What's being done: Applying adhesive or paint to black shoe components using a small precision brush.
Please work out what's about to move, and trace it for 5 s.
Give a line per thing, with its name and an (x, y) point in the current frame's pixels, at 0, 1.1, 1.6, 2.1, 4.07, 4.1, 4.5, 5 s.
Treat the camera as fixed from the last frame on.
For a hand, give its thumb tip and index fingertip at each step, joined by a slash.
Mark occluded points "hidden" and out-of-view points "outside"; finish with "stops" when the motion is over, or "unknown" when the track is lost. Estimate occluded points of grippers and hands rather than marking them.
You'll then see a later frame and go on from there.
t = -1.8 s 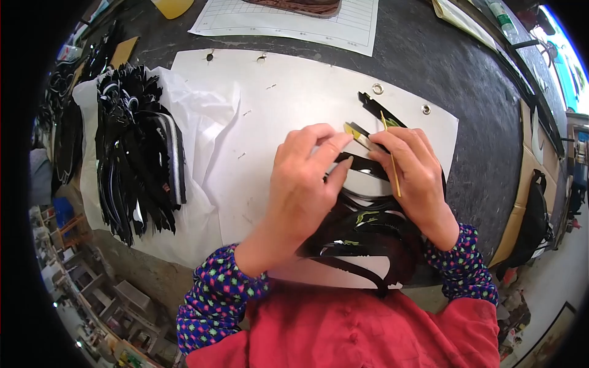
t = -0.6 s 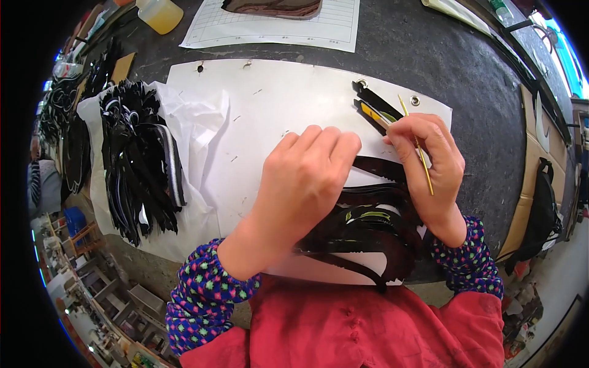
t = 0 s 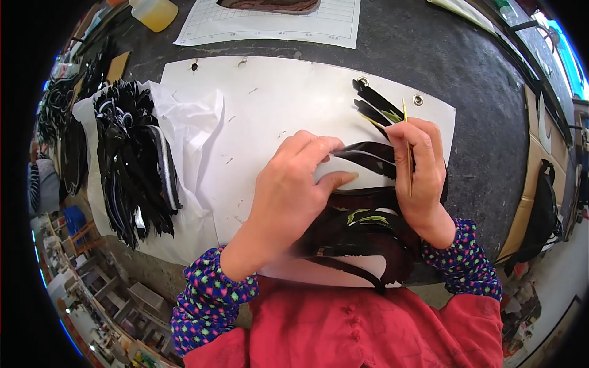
thin gold brush: (408, 147) (385, 155) (383, 153) (383, 152) (414, 157) (392, 141) (399, 131) (398, 134)
yellow-tipped flat template: (375, 123) (349, 134) (352, 136) (350, 135) (364, 141) (366, 141) (354, 131) (354, 131)
black shoe strip: (370, 154) (352, 131) (352, 131) (362, 139) stops
left hand: (347, 168)/(336, 154) (330, 182)/(350, 148) (336, 178)/(344, 153) (334, 177)/(345, 156) (323, 173)/(348, 138) (324, 173)/(349, 138) (321, 176)/(350, 140) (327, 174)/(351, 140)
right hand: (393, 139)/(392, 124) (371, 149)/(366, 133) (373, 152)/(365, 131) (371, 150)/(364, 130) (389, 144)/(384, 127) (385, 140)/(381, 124) (365, 121)/(357, 133) (361, 123)/(359, 133)

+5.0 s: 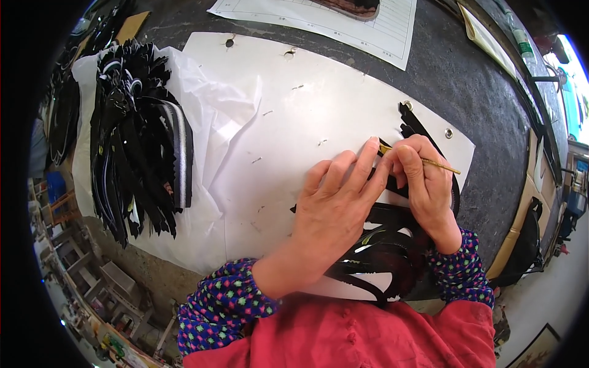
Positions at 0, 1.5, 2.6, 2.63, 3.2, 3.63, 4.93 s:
thin gold brush: (431, 163) (412, 196) (413, 202) (412, 202) (412, 201) (410, 200) (426, 183)
yellow-tipped flat template: (385, 150) (378, 177) (378, 178) (377, 178) (379, 178) (376, 177) (374, 172)
black shoe strip: (394, 186) (383, 182) (379, 174) stops
left hand: (349, 187)/(381, 158) (337, 208)/(365, 180) (338, 212)/(363, 182) (339, 212)/(363, 182) (331, 208)/(365, 179) (330, 209)/(375, 183) (334, 209)/(375, 183)
right hand: (399, 146)/(392, 154) (397, 186)/(396, 177) (398, 192)/(401, 180) (398, 192)/(400, 181) (398, 190)/(401, 179) (396, 192)/(400, 180) (394, 168)/(379, 177)

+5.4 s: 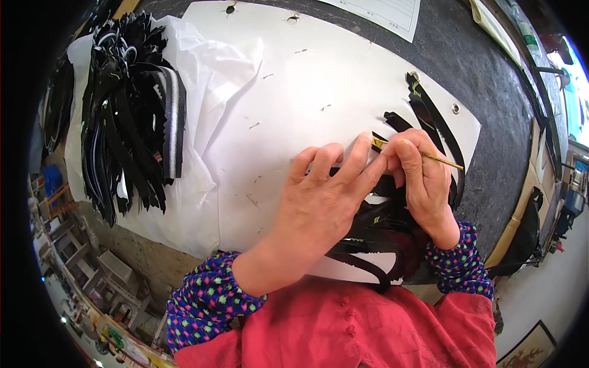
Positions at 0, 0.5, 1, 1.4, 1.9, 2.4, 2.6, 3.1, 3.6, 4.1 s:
thin gold brush: (431, 156) (421, 167) (436, 151) (427, 139) (419, 183) (433, 141) (431, 184) (406, 169) (395, 167) (394, 167)
yellow-tipped flat template: (378, 144) (383, 149) (399, 124) (393, 137) (379, 162) (397, 146) (387, 157) (364, 146) (357, 144) (355, 144)
black shoe strip: (379, 139) (398, 152) (413, 124) (411, 130) stops
black shoe strip: (389, 184) (389, 184) (386, 183) (370, 179) (380, 193) (372, 151) (375, 151) (365, 151) (360, 143) (360, 141)
left hand: (343, 183)/(378, 156) (340, 173)/(379, 146) (335, 195)/(348, 179) (330, 216)/(347, 188) (341, 221)/(362, 200) (344, 204)/(379, 169) (344, 198)/(374, 165) (337, 198)/(351, 162) (341, 199)/(349, 163) (343, 200)/(349, 166)
right hand: (397, 140)/(386, 149) (403, 156)/(409, 142) (418, 140)/(426, 130) (418, 149)/(421, 137) (401, 171)/(406, 163) (418, 159)/(423, 147) (409, 166)/(414, 156) (387, 161)/(385, 147) (386, 165)/(378, 145) (384, 163)/(375, 144)

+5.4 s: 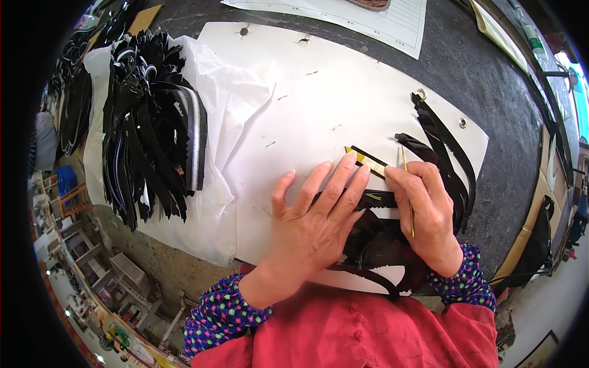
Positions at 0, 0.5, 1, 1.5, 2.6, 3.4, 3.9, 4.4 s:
thin gold brush: (409, 191) (407, 190) (406, 191) (404, 166) (412, 168) (404, 172) (404, 176) (419, 199)
yellow-tipped flat template: (368, 162) (366, 162) (366, 163) (370, 164) (363, 156) (363, 150) (360, 147) (378, 166)
black shoe strip: (371, 158) (371, 158) (371, 158) (371, 158) (371, 158) (371, 145) (379, 139) (389, 152)
left hand: (354, 210)/(363, 171) (350, 210)/(355, 168) (351, 208)/(360, 168) (351, 210)/(362, 169) (354, 208)/(361, 169) (349, 210)/(358, 170) (338, 221)/(348, 205) (350, 232)/(363, 209)
right hand: (396, 183)/(392, 169) (395, 187)/(392, 169) (395, 189)/(391, 171) (405, 192)/(396, 169) (375, 159)/(371, 159) (389, 167)/(391, 156) (399, 168)/(393, 153) (408, 186)/(407, 179)

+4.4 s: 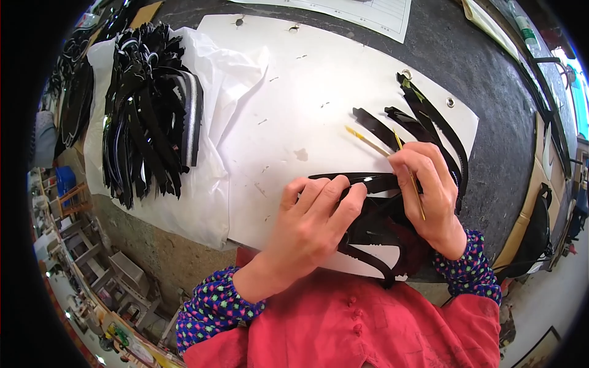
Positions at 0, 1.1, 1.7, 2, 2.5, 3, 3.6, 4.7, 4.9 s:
thin gold brush: (410, 175) (421, 197) (410, 174) (407, 171) (397, 173) (393, 175) (394, 177) stops
yellow-tipped flat template: (368, 143) (381, 169) (364, 149) (360, 145) (352, 148) (354, 148) (356, 149) (350, 148) (351, 149)
black shoe strip: (366, 181) (365, 154) (357, 150) (356, 149) (353, 147) (353, 142) stops
left hand: (342, 210)/(355, 186) (340, 213)/(348, 198) (360, 194)/(356, 153) (356, 200)/(341, 152) (357, 204)/(340, 158) unknown
right hand: (399, 163)/(396, 154) (407, 183)/(408, 177) (394, 164)/(393, 158) (391, 162)/(389, 154) (383, 164)/(380, 155) (381, 168)/(380, 156) (381, 167)/(380, 157) (383, 175)/(377, 160) (383, 176)/(377, 161)

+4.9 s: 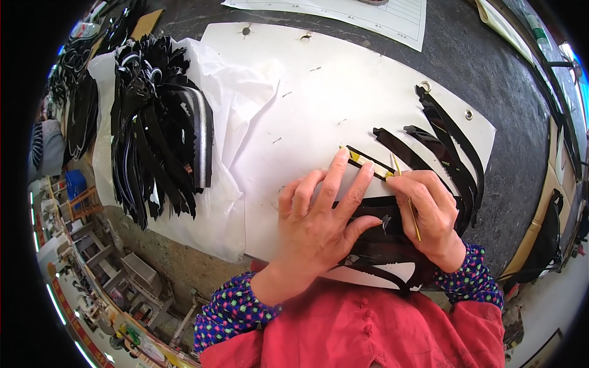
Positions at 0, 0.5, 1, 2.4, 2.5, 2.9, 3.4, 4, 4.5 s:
thin gold brush: (409, 197) (411, 196) (420, 162) (394, 166) (406, 175) (412, 170) (419, 184) (413, 192) (407, 198)
yellow-tipped flat template: (367, 164) (370, 163) (365, 157) (367, 157) (369, 147) (373, 140) (378, 157) (367, 172) (365, 172)
black shoe strip: (372, 161) (372, 161) (372, 161) (367, 160) (374, 149) (388, 145) stops
black shoe strip: (378, 202) (378, 202) (378, 202) (378, 202) (378, 202) (378, 202) (384, 190) (369, 175) (366, 171)
left hand: (376, 216)/(367, 168) (375, 213)/(367, 168) (372, 212)/(371, 166) (368, 212)/(369, 166) (364, 216)/(369, 179) (350, 232)/(359, 218) (355, 216)/(363, 204) (360, 221)/(363, 188) (363, 223)/(361, 191)
right hand: (399, 190)/(394, 178) (403, 188)/(396, 174) (388, 156)/(375, 156) (396, 181)/(390, 166) (403, 175)/(395, 161) (409, 161)/(403, 149) (413, 174)/(407, 166) (401, 182)/(397, 173) (396, 188)/(390, 179)

